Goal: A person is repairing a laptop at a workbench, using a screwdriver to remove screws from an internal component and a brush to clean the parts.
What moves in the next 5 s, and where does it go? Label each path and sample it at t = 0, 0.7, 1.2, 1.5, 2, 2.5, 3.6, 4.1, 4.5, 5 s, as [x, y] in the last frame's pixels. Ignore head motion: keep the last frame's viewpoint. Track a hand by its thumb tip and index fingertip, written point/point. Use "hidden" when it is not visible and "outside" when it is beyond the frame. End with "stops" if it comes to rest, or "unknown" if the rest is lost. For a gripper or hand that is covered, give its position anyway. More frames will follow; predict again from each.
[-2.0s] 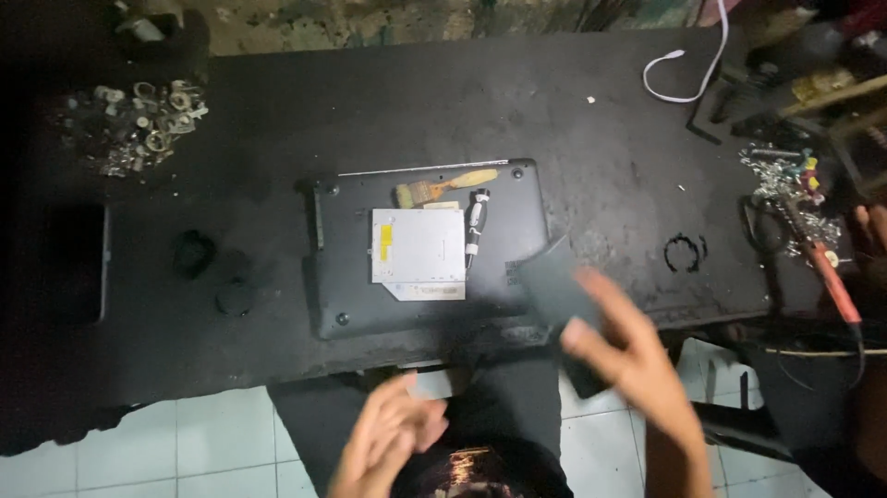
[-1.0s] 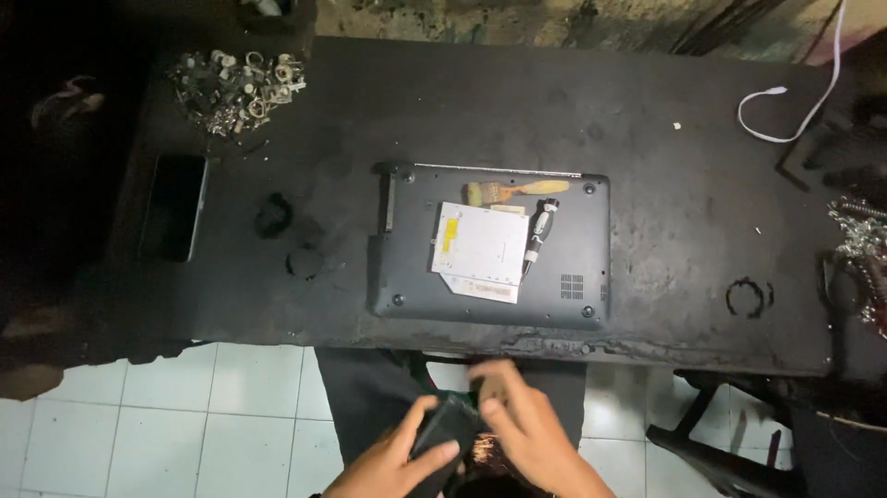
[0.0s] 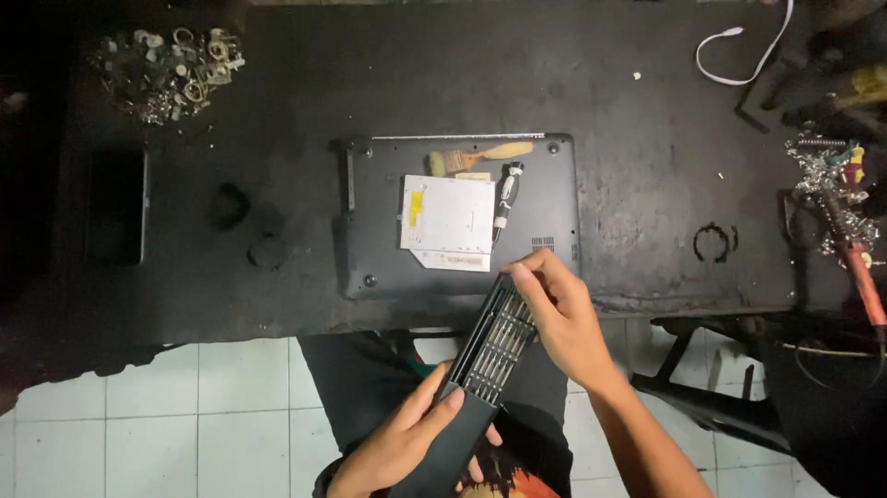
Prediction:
dark grey bit case sleeve: [443, 445] [442, 446] [328, 405] [317, 371] [294, 318] [280, 258] [286, 246] stops
screwdriver bit tray: [496, 340] [497, 330] [624, 240] [616, 235] stops
black and silver screwdriver: [506, 201] [506, 201] [506, 201] [506, 201] [506, 201] [518, 224] [539, 225] [543, 241] [570, 231] [544, 239]
silver optical drive: [448, 221] [448, 221] [448, 221] [448, 221] [448, 221] [448, 221] [448, 221] [459, 235] stops
left hand: [458, 387]/[446, 363] [455, 385]/[458, 365] [318, 351]/[319, 339] [289, 333]/[301, 313] [286, 302]/[271, 277] [315, 248]/[246, 214] [344, 242]/[302, 212] [462, 268]/[421, 208] [478, 282]/[441, 212] [478, 279]/[448, 217]
right hand: [518, 270]/[512, 291] [516, 286]/[515, 266] [649, 202]/[647, 192] [627, 197]/[626, 190] [584, 196]/[574, 170] [529, 235]/[526, 224] [522, 236]/[524, 223] [530, 294]/[538, 220] [546, 231]/[528, 216] [519, 245]/[569, 208]

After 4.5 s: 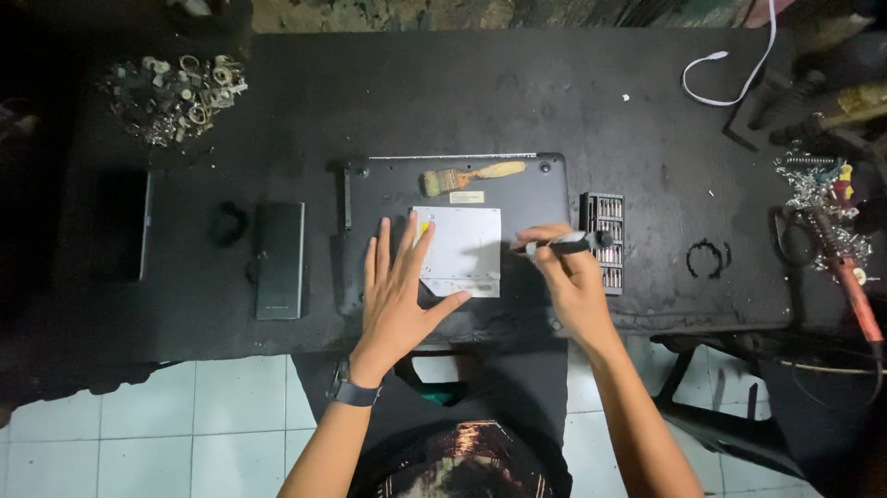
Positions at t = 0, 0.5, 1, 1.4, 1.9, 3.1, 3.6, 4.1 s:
black and silver screwdriver: [560, 245] [535, 252] [520, 257] [508, 267] [506, 269] [508, 257] stops
right hand: [536, 244]/[519, 230] [511, 259]/[558, 222] [505, 265]/[540, 231] [494, 276]/[497, 251] [491, 278]/[495, 254] [498, 272]/[517, 232] [501, 275]/[524, 233] [501, 276]/[526, 234]

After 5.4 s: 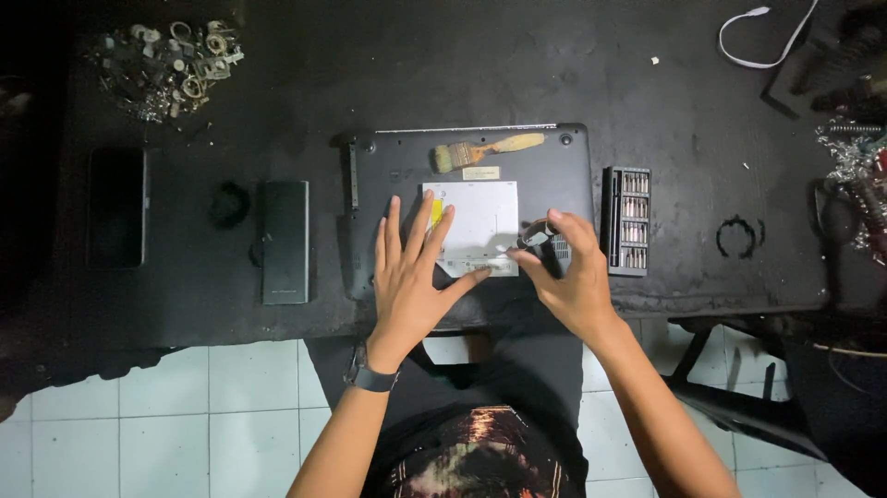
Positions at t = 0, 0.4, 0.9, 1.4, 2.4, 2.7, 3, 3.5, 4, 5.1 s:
black and silver screwdriver: [534, 238] [607, 231] [643, 247] [601, 225] [544, 246] [512, 255] [508, 252] [510, 249] [468, 263] [477, 271]
silver optical drive: [470, 228] [481, 254] [476, 249] [490, 238] [498, 224] [499, 227] [496, 226] stops
left hand: [487, 277]/[455, 208] [465, 302]/[458, 246] [462, 243]/[443, 242] [492, 255]/[447, 207] [472, 257]/[453, 204] [467, 253]/[454, 203] [461, 250]/[452, 204] stops
right hand: [518, 256]/[549, 209] [577, 243]/[654, 206] [608, 256]/[710, 233] [572, 236]/[652, 201] [520, 262]/[582, 220] [498, 265]/[539, 224] [493, 265]/[535, 224] [494, 263]/[536, 219] [466, 282]/[453, 269] [466, 285]/[474, 251]

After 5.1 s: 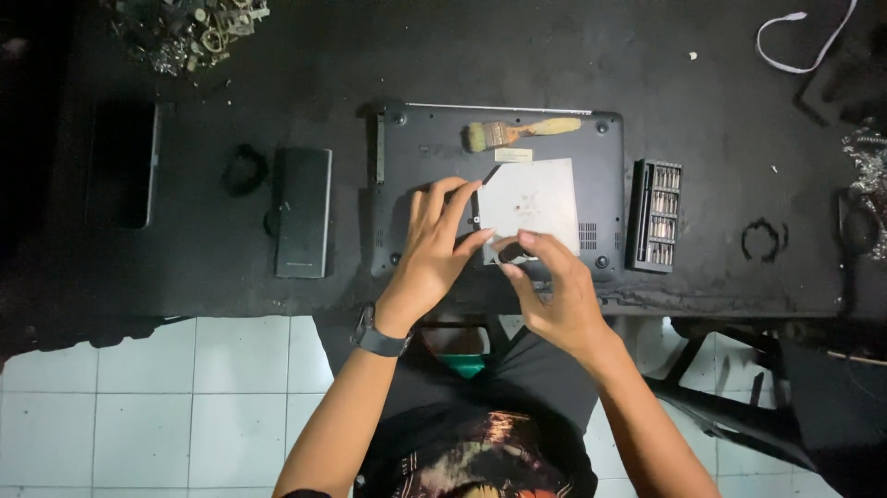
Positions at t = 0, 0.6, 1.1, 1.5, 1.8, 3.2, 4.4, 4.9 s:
black and silver screwdriver: [513, 252] [513, 245] [519, 251] [516, 251] [508, 248] [606, 227] [559, 351] [558, 343]
left hand: [493, 234]/[483, 187] [489, 232]/[481, 185] [494, 235]/[484, 187] [494, 236]/[486, 189] [491, 237]/[482, 189] [486, 226]/[484, 212] [348, 66]/[350, 65] [354, 74]/[358, 62]
right hand: [497, 267]/[516, 229] [497, 259]/[519, 217] [498, 266]/[529, 224] [504, 267]/[519, 222] [495, 269]/[515, 224] [576, 244]/[669, 194] [540, 356]/[588, 334] [539, 348]/[585, 325]

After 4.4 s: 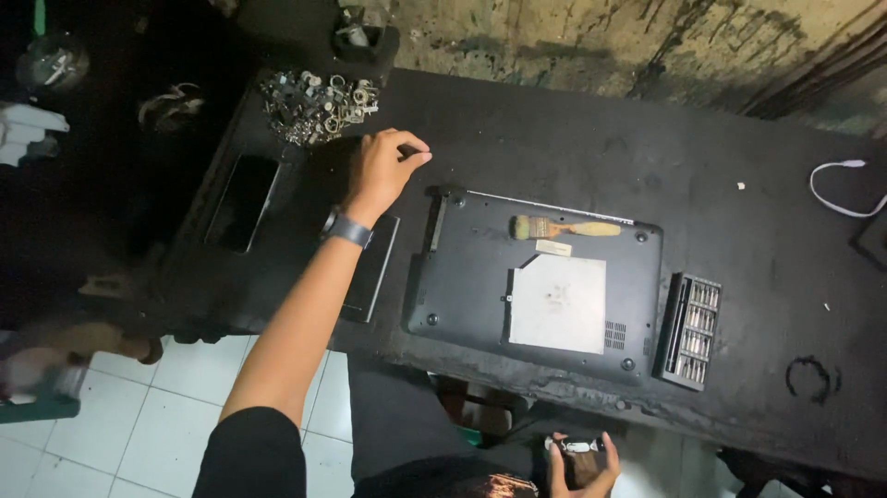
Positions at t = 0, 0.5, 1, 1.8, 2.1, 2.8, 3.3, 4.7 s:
black and silver screwdriver: [575, 445] [576, 437] [579, 449] [590, 239] [587, 238] [559, 254] [562, 251] [575, 252]
left hand: [427, 154]/[428, 154] [431, 159]/[436, 151] [537, 317]/[505, 264] [537, 315]/[529, 260] stops
right hand: [555, 446]/[608, 436] [554, 437]/[607, 425] [560, 452]/[617, 444] [569, 247]/[629, 211] [565, 246]/[626, 208] [546, 268]/[569, 236] [540, 263]/[576, 229] [541, 261]/[593, 232]

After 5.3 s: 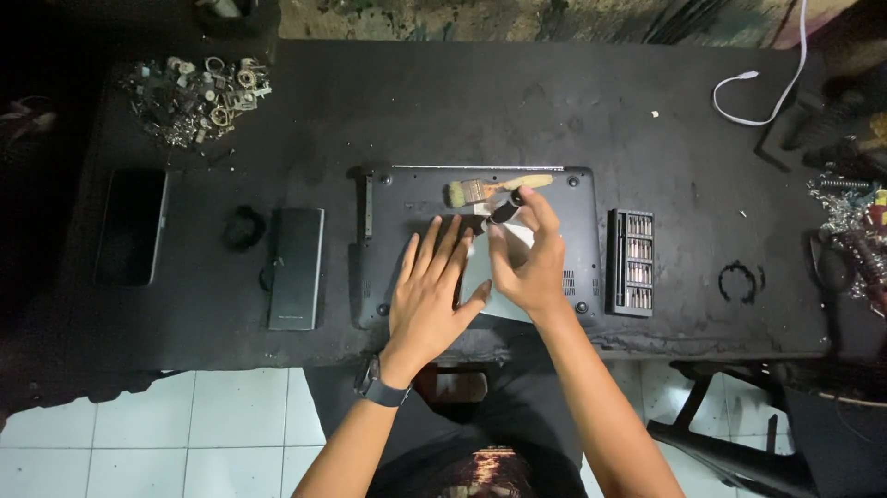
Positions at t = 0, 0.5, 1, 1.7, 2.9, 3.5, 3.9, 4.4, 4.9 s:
black and silver screwdriver: [504, 209] [502, 211] [499, 218] [496, 219] [539, 194] [625, 261] [607, 258] [609, 262] [643, 233]
left hand: [491, 285]/[470, 235] [490, 287]/[470, 237] [490, 288]/[470, 238] [490, 289]/[469, 239] [477, 224]/[475, 226] [326, 117]/[329, 117] [353, 142]/[355, 141] [349, 127]/[356, 119] [520, 294]/[520, 240]
right hand: [483, 230]/[526, 190] [482, 235]/[521, 195] [478, 233]/[519, 193] [475, 235]/[510, 197] [519, 209]/[585, 168] [599, 268]/[678, 246] [584, 266]/[651, 243] [587, 270]/[657, 247] [619, 238]/[694, 231]

